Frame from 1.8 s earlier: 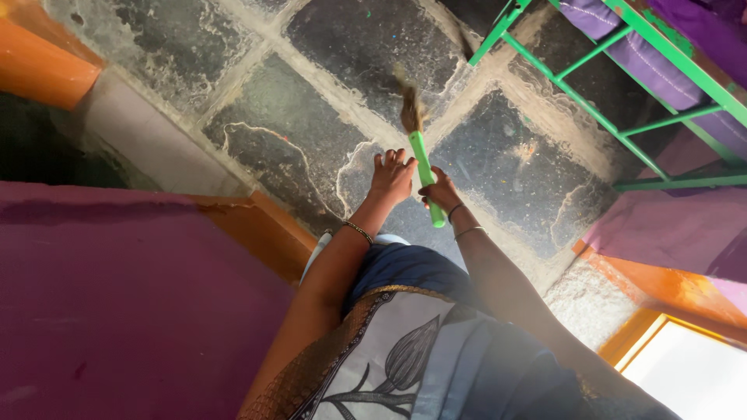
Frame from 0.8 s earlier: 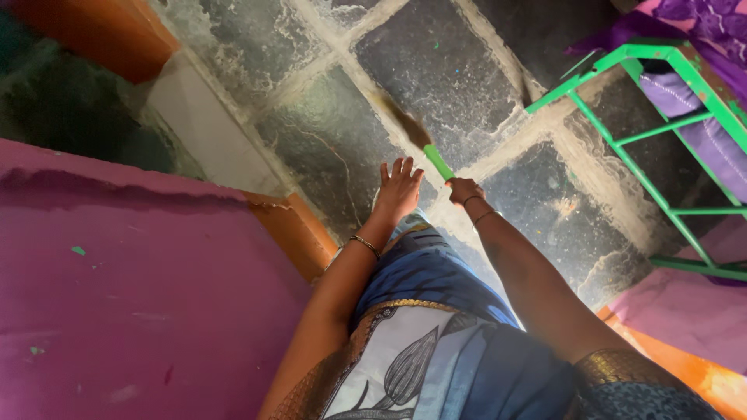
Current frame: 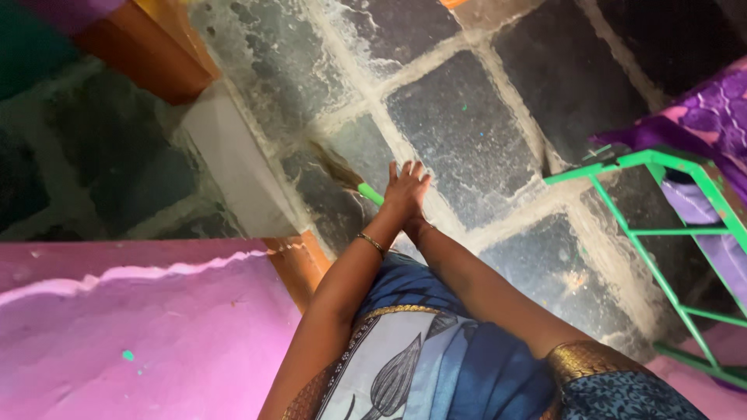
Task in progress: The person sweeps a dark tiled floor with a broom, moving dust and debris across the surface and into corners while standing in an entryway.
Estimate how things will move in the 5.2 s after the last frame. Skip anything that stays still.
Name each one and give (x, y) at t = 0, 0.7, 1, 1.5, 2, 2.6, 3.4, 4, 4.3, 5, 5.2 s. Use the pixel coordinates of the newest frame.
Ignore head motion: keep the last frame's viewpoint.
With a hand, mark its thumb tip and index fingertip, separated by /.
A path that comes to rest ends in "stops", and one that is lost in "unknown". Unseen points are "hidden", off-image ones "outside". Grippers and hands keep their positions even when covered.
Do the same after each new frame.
grass broom with green handle: (365, 190) (388, 100) (354, 133) (400, 87) (339, 52) (337, 63) (254, 21) outside outside outside outside
left hand: (421, 196)/(425, 177) (408, 149)/(413, 132) (416, 131)/(423, 121) (400, 121)/(407, 99) (375, 94)/(388, 79) (321, 68)/(335, 55) (293, 23)/(304, 5) outside outside outside outside
right hand: (390, 197)/(393, 176) (392, 150)/(392, 138) (391, 158)/(386, 136) (414, 151)/(403, 138) (362, 112)/(359, 99) (356, 114)/(349, 107) (274, 50)/(272, 39) (327, 14)/(332, 8) outside outside outside

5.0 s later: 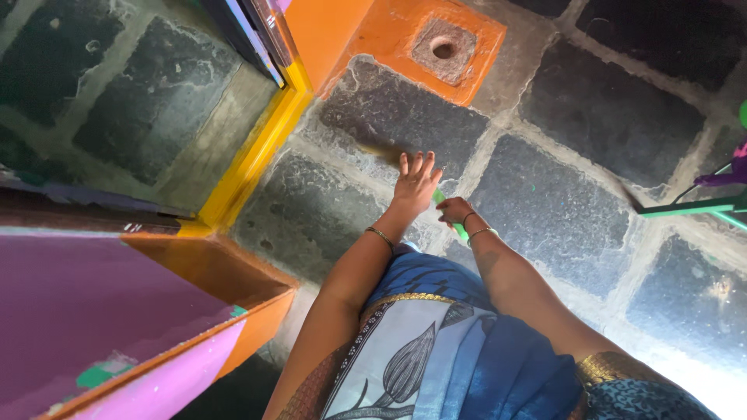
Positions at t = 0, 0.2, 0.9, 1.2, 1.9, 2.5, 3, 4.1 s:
grass broom with green handle: (418, 173) (416, 155) (352, 174) (411, 170) (333, 163) (447, 131) (414, 94) (407, 26)
left hand: (427, 188)/(436, 170) (417, 192)/(426, 168) (374, 187)/(386, 167) (367, 184)/(383, 164) (375, 177)/(389, 157) (407, 138)/(423, 124) (430, 119)/(443, 106) (407, 56)/(431, 35)
right hand: (437, 223)/(432, 211) (413, 206)/(411, 195) (407, 226)/(393, 218) (406, 218)/(403, 206) (354, 206)/(357, 193) (431, 168)/(430, 167) (420, 142)/(422, 144) (405, 81)/(409, 78)

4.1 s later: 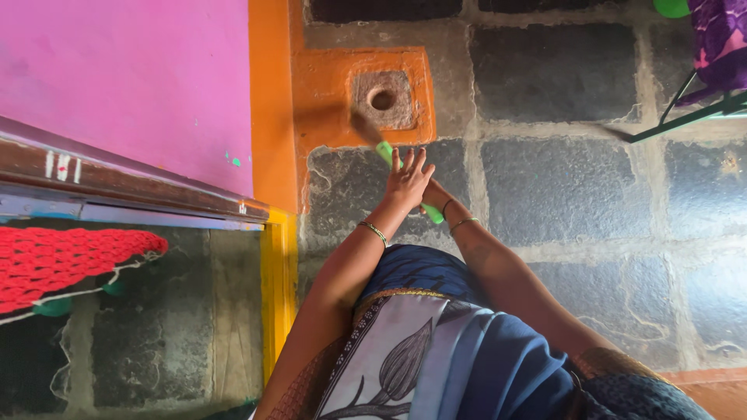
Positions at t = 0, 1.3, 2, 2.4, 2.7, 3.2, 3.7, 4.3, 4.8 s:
grass broom with green handle: (384, 149) (359, 92) (462, 66) (420, 28) (356, 53) (421, 33) outside outside outside
left hand: (420, 197)/(431, 165) (396, 109)/(406, 84) (406, 88)/(426, 65) (420, 66)/(435, 31) (399, 44)/(424, 12) (385, 27)/(407, 6) (362, 11)/outside outside outside
right hand: (413, 200)/(414, 193) (391, 135)/(390, 130) (435, 103)/(436, 97) (417, 87)/(416, 80) (390, 94)/(385, 86) (408, 70)/(414, 60) (368, 36)/(376, 24) (392, 38)/(391, 28) outside

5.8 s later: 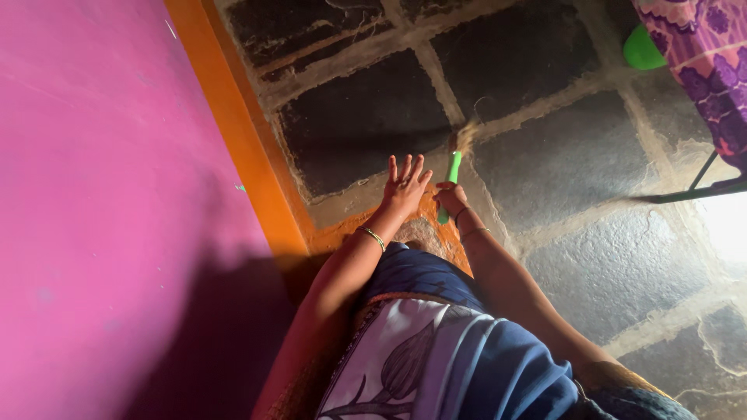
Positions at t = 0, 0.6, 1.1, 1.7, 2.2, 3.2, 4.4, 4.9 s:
grass broom with green handle: (456, 156) (346, 153) (413, 144) (358, 97) (371, 79) (354, 23) (420, 6) (462, 42)
left hand: (416, 190)/(430, 168) (382, 195)/(395, 152) (372, 168)/(386, 143) (371, 137)/(384, 112) (374, 89)/(387, 65) (387, 30)/(404, 2) outside outside
right hand: (430, 195)/(432, 184) (378, 192)/(375, 183) (396, 174)/(397, 164) (375, 147)/(373, 141) (393, 121)/(387, 112) (388, 80)/(389, 73) (403, 56)/(407, 54) (428, 68)/(434, 65)

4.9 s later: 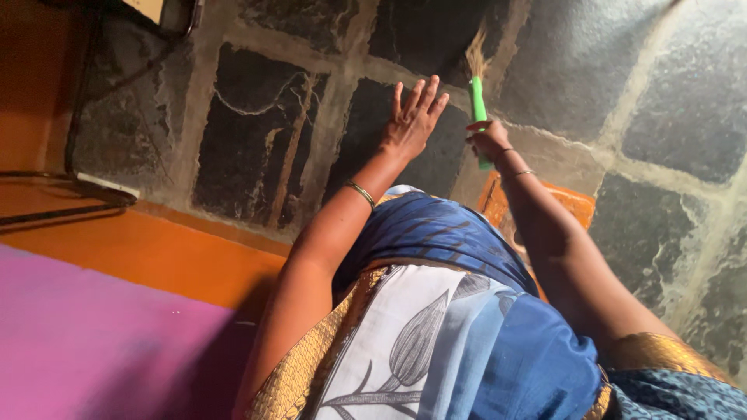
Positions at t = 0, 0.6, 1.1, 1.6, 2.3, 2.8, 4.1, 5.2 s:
grass broom with green handle: (476, 87) (443, 102) (559, 137) (534, 113) (621, 126) (541, 87) (536, 53) (668, 87)
left hand: (418, 121)/(443, 91) (497, 129)/(530, 104) (529, 158)/(566, 137) (565, 166)/(600, 149) (573, 158)/(605, 151) (566, 130)/(601, 111) (579, 77)/(615, 65) (687, 95)/(718, 99)
right hand: (466, 140)/(466, 128) (468, 154)/(467, 133) (540, 187)/(541, 175) (547, 189)/(545, 175) (577, 182)/(579, 172) (555, 166)/(543, 154) (550, 113)/(548, 110) (646, 164)/(638, 151)

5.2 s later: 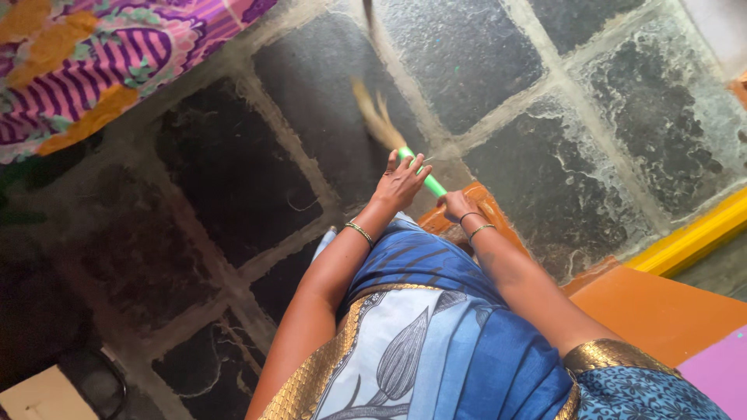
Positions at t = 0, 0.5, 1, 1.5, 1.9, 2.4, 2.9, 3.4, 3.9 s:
grass broom with green handle: (404, 153) (474, 142) (534, 150) (469, 77) (501, 24) (512, 98) (544, 9) (612, 82) (563, 21)
left hand: (408, 183)/(428, 166) (432, 172)/(456, 157) (441, 145)/(470, 130) (445, 99)/(470, 86) (443, 62)/(466, 48) (472, 73)/(491, 65) (515, 63)/(536, 52) (555, 84)/(566, 65) (551, 60)/(538, 84)
right hand: (450, 211)/(437, 206) (488, 200)/(485, 192) (498, 167)/(502, 171) (455, 109)/(456, 113) (472, 91)/(482, 87) (485, 109)/(485, 114) (527, 79)/(535, 74) (571, 89)/(573, 94) (552, 58)/(542, 62)

